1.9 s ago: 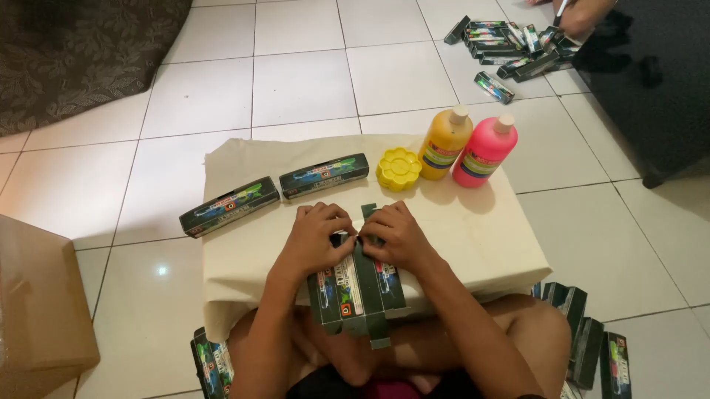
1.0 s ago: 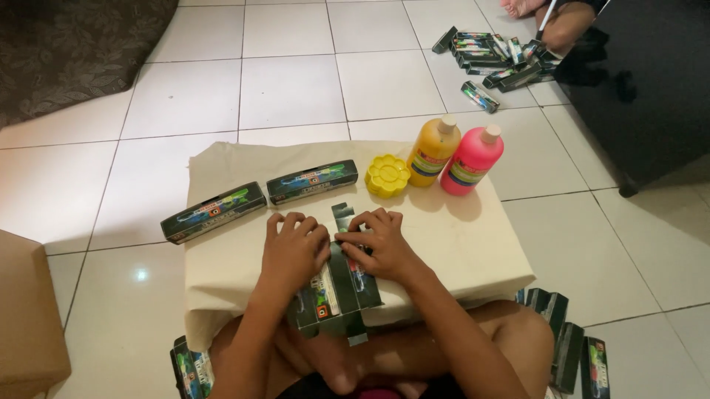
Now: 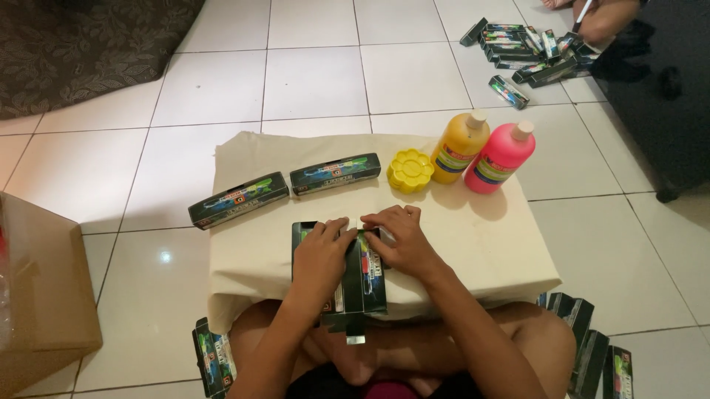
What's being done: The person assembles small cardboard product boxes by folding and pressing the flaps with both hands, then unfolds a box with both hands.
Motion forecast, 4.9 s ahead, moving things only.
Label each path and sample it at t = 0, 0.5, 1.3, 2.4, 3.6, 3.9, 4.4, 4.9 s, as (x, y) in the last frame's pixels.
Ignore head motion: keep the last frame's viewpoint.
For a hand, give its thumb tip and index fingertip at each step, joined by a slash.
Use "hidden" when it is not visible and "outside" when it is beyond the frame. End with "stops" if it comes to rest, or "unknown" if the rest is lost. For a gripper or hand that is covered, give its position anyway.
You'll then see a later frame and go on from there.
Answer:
flat dark green printed cardboard box: (341, 274) (342, 272) (341, 273) (342, 274) (356, 288) (369, 285) (370, 274) (365, 267)
left hand: (343, 239)/(354, 233) (354, 237)/(361, 231) (365, 227)/(359, 226) (361, 231)/(361, 226) (351, 243)/(338, 232) (352, 245)/(331, 238) (340, 249)/(322, 238) (314, 232)/(320, 223)
right hand: (365, 236)/(361, 220) (370, 228)/(367, 207) (368, 228)/(370, 223) (367, 229)/(368, 226) (357, 240)/(350, 229) (380, 251)/(377, 227) (383, 239)/(383, 226) (388, 235)/(382, 221)

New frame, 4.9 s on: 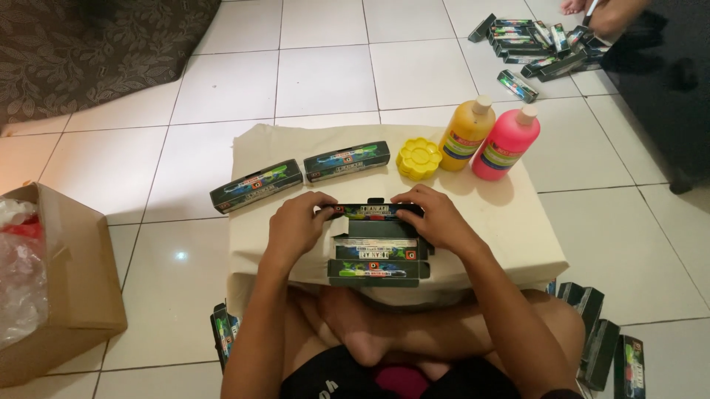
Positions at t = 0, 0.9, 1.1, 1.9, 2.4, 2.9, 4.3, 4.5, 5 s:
left hand: (329, 211)/(335, 203) (324, 227)/(343, 220) (323, 221)/(342, 215) (327, 234)/(343, 231) (357, 235)/(354, 215) (365, 225)/(366, 211) (377, 229)/(374, 214) (375, 228)/(378, 212) (378, 225)/(375, 207)
right hand: (399, 214)/(393, 202) (418, 211)/(407, 211) (420, 216)/(408, 212) (393, 227)/(401, 212) (375, 239)/(364, 226) (376, 229)/(374, 216) (382, 226)/(381, 212) stops

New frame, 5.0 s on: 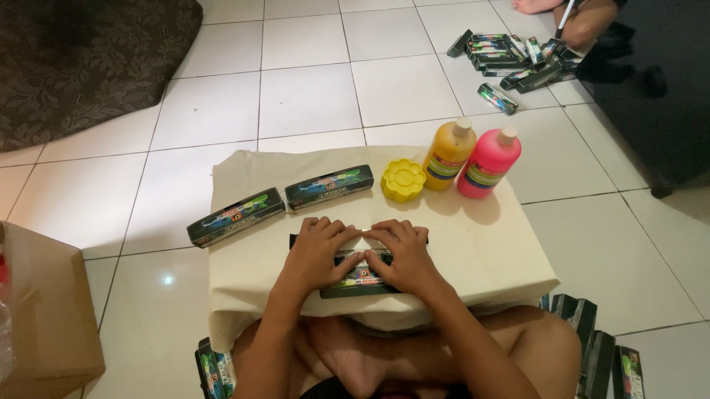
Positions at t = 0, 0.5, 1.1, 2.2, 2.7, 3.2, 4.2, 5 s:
flat dark green printed cardboard box: (359, 264) (360, 265) (363, 266) (361, 264) (360, 265) (360, 265) (366, 275) (376, 279)
left hand: (363, 254)/(359, 236) (356, 244)/(362, 237) (359, 246)/(357, 245) (357, 245)/(356, 230) (356, 245)/(357, 232) (357, 245)/(357, 235) (368, 261)/(349, 259) (358, 243)/(348, 214)
right hand: (364, 254)/(364, 238) (367, 240)/(365, 238) (370, 241)/(374, 240) (368, 242)/(372, 239) (368, 243)/(371, 239) (368, 242)/(374, 244) (389, 261)/(387, 252) (368, 249)/(382, 240)

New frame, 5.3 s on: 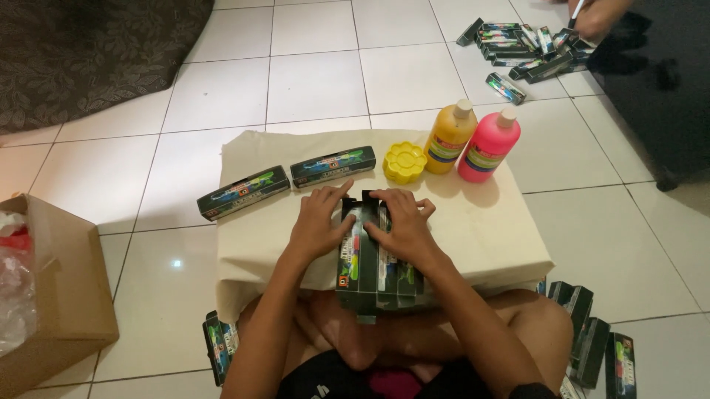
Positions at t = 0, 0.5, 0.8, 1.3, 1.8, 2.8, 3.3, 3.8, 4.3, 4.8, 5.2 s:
flat dark green printed cardboard box: (379, 255) (381, 261) (380, 263) (378, 268) (384, 272) (382, 270) stops
left hand: (351, 217)/(352, 182) (361, 232)/(357, 218) (363, 233)/(356, 208) (363, 236)/(358, 205) (360, 242)/(362, 213) (361, 240)/(363, 212) stops
right hand: (366, 224)/(372, 195) (374, 222)/(369, 209) (373, 224)/(367, 210) (369, 227)/(364, 212) (373, 228)/(367, 209) stops

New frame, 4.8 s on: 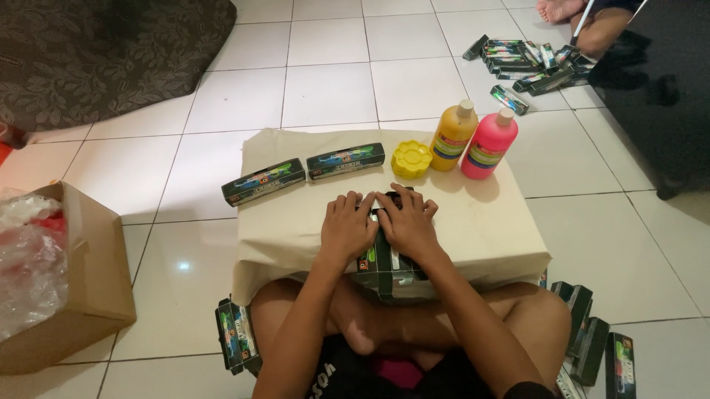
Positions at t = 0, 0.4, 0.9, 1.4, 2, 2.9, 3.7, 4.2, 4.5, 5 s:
flat dark green printed cardboard box: (389, 248) (387, 246) (387, 240) (388, 240) (386, 240) (368, 236) stops
left hand: (371, 220)/(373, 195) (369, 217)/(372, 192) (370, 214)/(374, 189) (371, 214)/(375, 191) (369, 216)/(372, 192) (359, 199)/(359, 190) (356, 206)/(361, 192) (351, 202)/(352, 197) (348, 203)/(351, 200) (364, 214)/(357, 202)
right hand: (381, 211)/(377, 194) (380, 209)/(378, 191) (381, 208)/(379, 191) (382, 209)/(379, 189) (377, 209)/(386, 190) (372, 199)/(371, 190) stops

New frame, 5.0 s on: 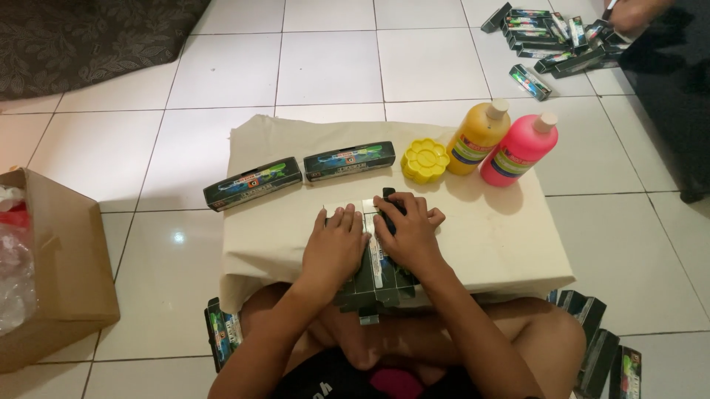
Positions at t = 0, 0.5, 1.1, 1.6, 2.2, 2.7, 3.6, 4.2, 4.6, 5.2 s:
left hand: (368, 233)/(360, 216) (366, 228)/(370, 196) (355, 213)/(358, 217) (365, 218)/(362, 219) (377, 229)/(373, 210) (368, 226)/(357, 207) (371, 220)/(372, 198) (370, 223)/(376, 204) stops
right hand: (377, 217)/(375, 202) (379, 217)/(376, 203) (382, 217)/(378, 199) (378, 219)/(389, 194) (378, 218)/(389, 196) (374, 224)/(371, 201) (380, 218)/(379, 194) (384, 219)/(381, 202) (383, 220)/(380, 207) (384, 222)/(381, 208)

